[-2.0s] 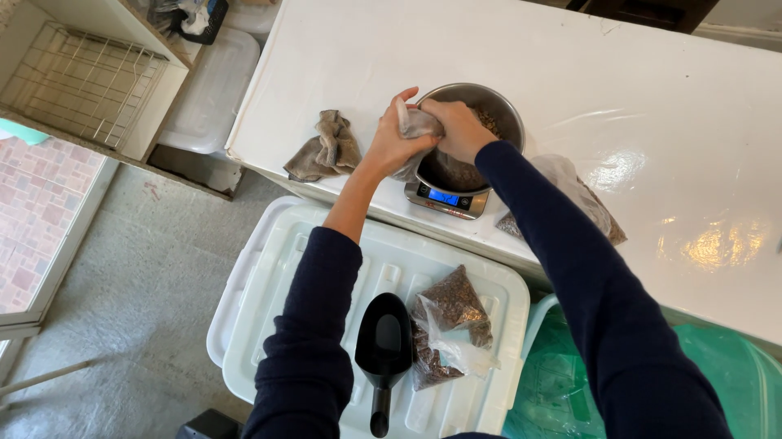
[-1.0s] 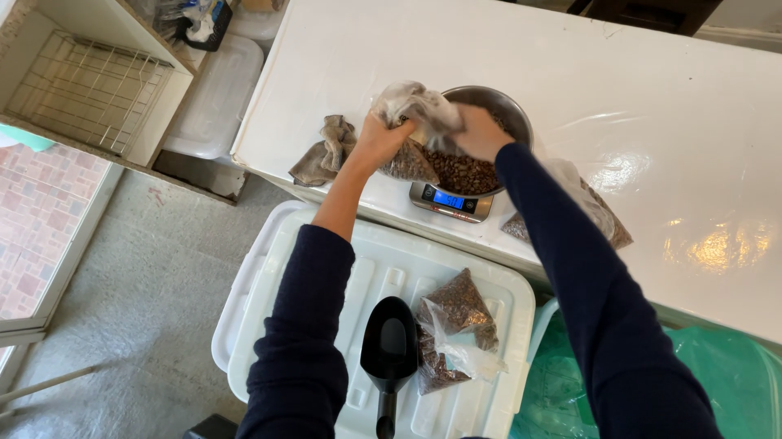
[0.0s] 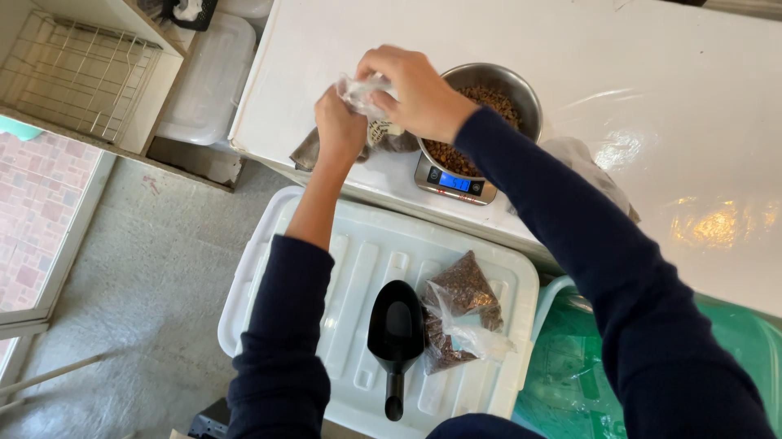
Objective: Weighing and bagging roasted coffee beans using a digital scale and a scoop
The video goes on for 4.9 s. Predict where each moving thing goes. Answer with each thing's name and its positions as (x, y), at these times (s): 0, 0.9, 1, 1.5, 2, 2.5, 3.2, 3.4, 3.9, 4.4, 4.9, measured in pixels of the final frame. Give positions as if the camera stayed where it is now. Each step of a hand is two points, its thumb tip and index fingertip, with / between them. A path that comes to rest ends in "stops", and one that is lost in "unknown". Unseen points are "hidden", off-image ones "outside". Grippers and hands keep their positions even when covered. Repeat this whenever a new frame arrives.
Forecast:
clear bag of coffee beans with blue note: (462, 312) (468, 314) (470, 320) (479, 337) (487, 344) (497, 355) (488, 338) (485, 335) (484, 332) (493, 361) (493, 361)
black plastic scoop: (396, 333) (396, 333) (396, 333) (396, 333) (396, 333) (396, 333) (396, 333) (396, 333) (397, 330) (393, 354) outside
left hand: (353, 106)/(356, 102) (462, 331)/(461, 332) (476, 340)/(479, 346) (513, 392)/(496, 365) (476, 364)/(483, 370) (446, 354)/(453, 361) (457, 364)/(465, 368) (450, 369)/(456, 373) (426, 370)/(420, 351) (415, 410)/(416, 400) outside
right hand: (371, 95)/(362, 85) (481, 335)/(486, 343) (484, 345)/(486, 354) (499, 349)/(502, 361) (501, 374)/(528, 343) (588, 357)/(592, 353) (496, 354)/(499, 329) (483, 343)/(484, 334) (510, 377)/(508, 364) outside outside

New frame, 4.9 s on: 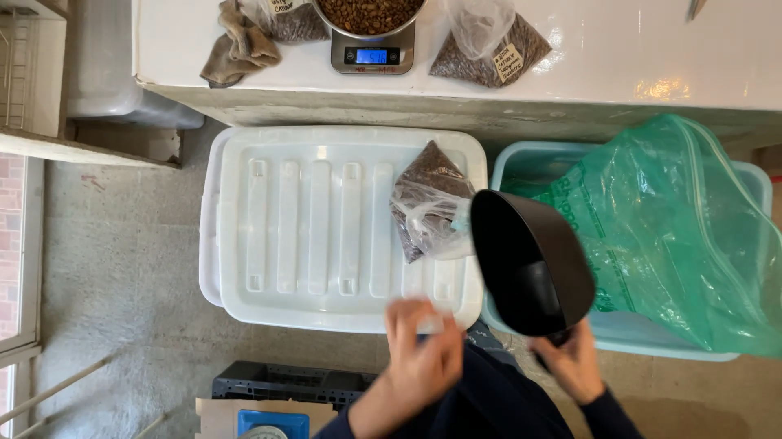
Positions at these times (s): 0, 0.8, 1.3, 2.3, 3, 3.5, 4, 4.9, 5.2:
clear bag of coffee beans with blue note: (433, 205) (437, 187) (432, 198) (412, 175) (399, 177) (401, 181) (401, 173) (401, 173) hidden
black plastic scoop: (533, 268) (450, 203) (441, 209) (423, 192) (431, 195) (402, 200) (397, 194) hidden hidden
left hand: (453, 322)/(450, 336) (423, 216)/(432, 169) (478, 238)/(487, 192) (369, 194)/(376, 127) (360, 182)/(371, 127) (357, 213)/(356, 172) (403, 248)/(411, 229) (703, 431)/(724, 424) outside
right hand: (530, 343)/(549, 317) (459, 229)/(475, 192) (458, 238)/(467, 204) (455, 211)/(446, 198) (472, 229)/(458, 218) (415, 217)/(417, 206) (428, 241)/(427, 232) outside outside

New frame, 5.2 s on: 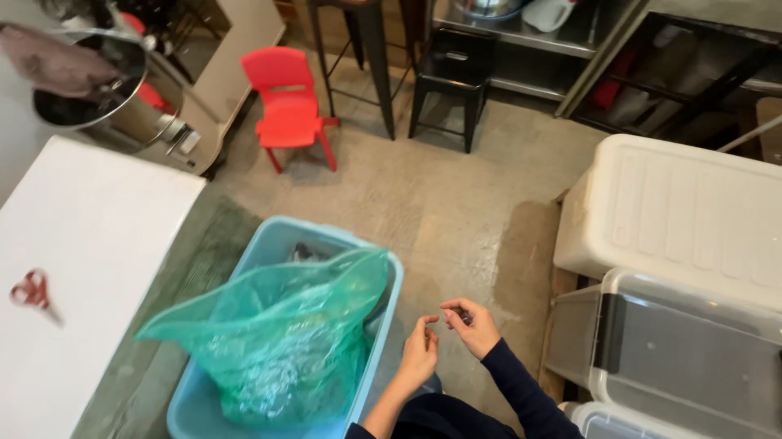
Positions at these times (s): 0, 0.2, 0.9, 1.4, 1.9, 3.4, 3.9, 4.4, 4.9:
left hand: (433, 337)/(438, 320) (447, 271)/(453, 258) (483, 72)/(483, 73) outside outside outside outside outside outside
right hand: (446, 311)/(441, 309) (470, 243)/(465, 237) (501, 55)/(503, 47) outside outside outside outside outside outside

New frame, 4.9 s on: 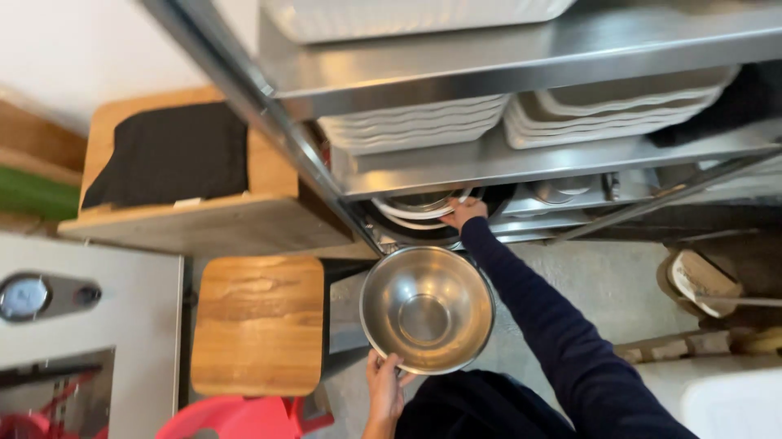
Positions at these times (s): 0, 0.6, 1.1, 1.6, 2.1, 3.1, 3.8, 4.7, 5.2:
large empty steel mixing bowl: (426, 310) (581, 388) outside outside outside outside outside hidden outside
white colander with nested metal sieve: (423, 202) (440, 177) hidden hidden hidden hidden hidden hidden hidden
left hand: (401, 360)/(390, 356) (511, 386)/(508, 375) outside outside outside outside outside outside outside
right hand: (446, 198)/(456, 202) (579, 423)/(576, 421) outside outside outside outside outside outside outside

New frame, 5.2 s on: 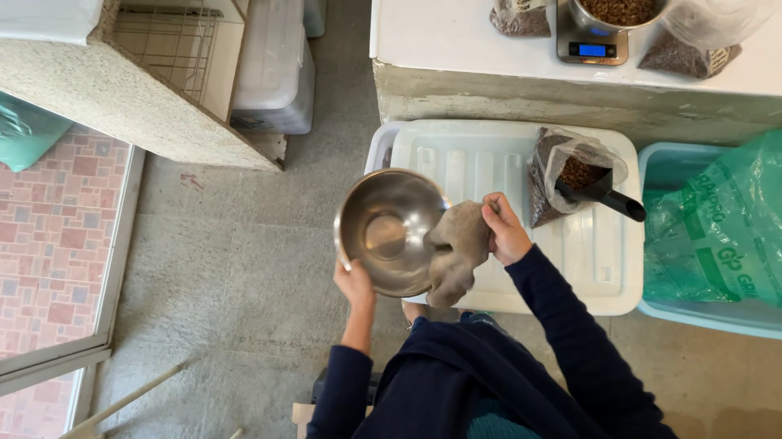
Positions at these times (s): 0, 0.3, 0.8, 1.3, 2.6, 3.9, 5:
large empty steel mixing bowl: (392, 233) (329, 263) (336, 270) (377, 252) (461, 252) (501, 252) (513, 260)
gray-brown cloth: (456, 250) (454, 261) (456, 261) (475, 258) (521, 271) (515, 229) (527, 193)
left hand: (358, 259)/(351, 243) (303, 298)/(291, 281) (304, 309)/(296, 290) (337, 277)/(331, 264) (416, 222)/(415, 205) (445, 252)/(445, 212) (462, 244)/(468, 269)
right hand: (485, 206)/(483, 209) (513, 254)/(513, 257) (481, 264)/(501, 263) (451, 282)/(462, 276) (520, 313)/(512, 291) (517, 256)/(508, 251) (530, 222)/(527, 200)

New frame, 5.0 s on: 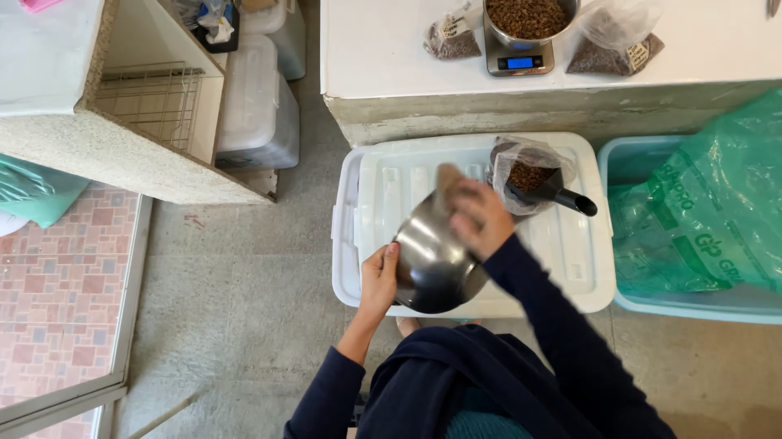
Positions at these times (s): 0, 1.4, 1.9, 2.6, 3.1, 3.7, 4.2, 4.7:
small clear bag of coffee beans with handwritten label: (452, 35) (452, 35) (452, 35) (452, 35) (456, 21) outside stops
large empty steel mixing bowl: (440, 256) (393, 236) (346, 225) (373, 256) (455, 229) (429, 112) (439, 15) outside
gray-brown cloth: (452, 195) (393, 252) (402, 253) (372, 65) (381, 57) stops
steel bowl of roasted coffee beans: (532, 16) (532, 16) (532, 16) (532, 16) (532, 16) (532, 16) (528, 12) (581, 127)
left hand: (392, 246)/(399, 268) (371, 238)/(373, 247) (315, 218)/(333, 247) (371, 265)/(370, 272) (479, 257)/(465, 259) (449, 160)/(455, 154) (424, 83)/(443, 72) (486, 30)/(499, 28)
right hand: (449, 220)/(447, 201) (379, 299)/(367, 264) (398, 248)/(409, 235) (375, 38)/(399, 25) (440, 65)/(459, 25) (543, 54)/(542, 64) (561, 32)/(550, 23) (615, 161)/(611, 151)

